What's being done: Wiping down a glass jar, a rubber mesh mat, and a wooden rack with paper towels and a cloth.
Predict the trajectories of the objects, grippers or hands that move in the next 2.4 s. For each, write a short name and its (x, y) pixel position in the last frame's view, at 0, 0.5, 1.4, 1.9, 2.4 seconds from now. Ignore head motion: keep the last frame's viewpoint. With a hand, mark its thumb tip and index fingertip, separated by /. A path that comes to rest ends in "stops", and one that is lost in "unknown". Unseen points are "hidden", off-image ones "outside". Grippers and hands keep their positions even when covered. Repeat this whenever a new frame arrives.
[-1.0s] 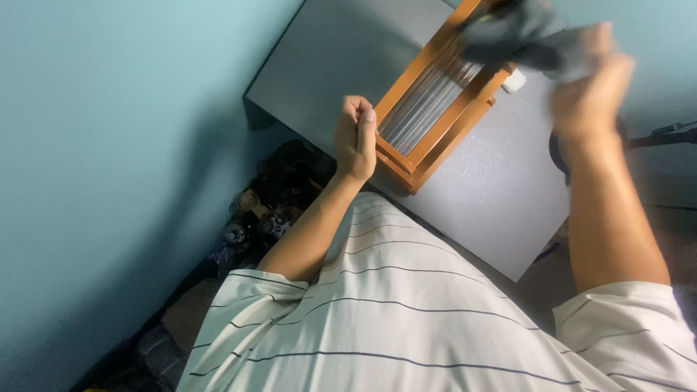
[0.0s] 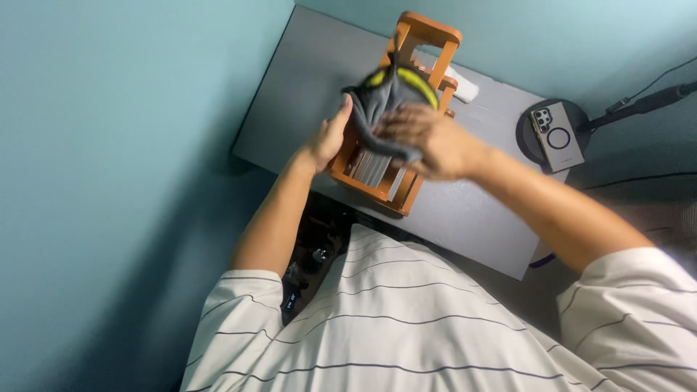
gray and yellow cloth: (390, 109) (382, 108) (487, 136) (386, 60) (398, 67)
left hand: (351, 103)/(365, 107) (359, 120)/(373, 127) (324, 138)/(351, 132) (330, 173)/(348, 173) (333, 176)/(351, 170)
right hand: (395, 159)/(380, 131) (400, 158)/(382, 117) (523, 134)/(505, 120) (411, 117)/(378, 82) (412, 127)/(389, 101)

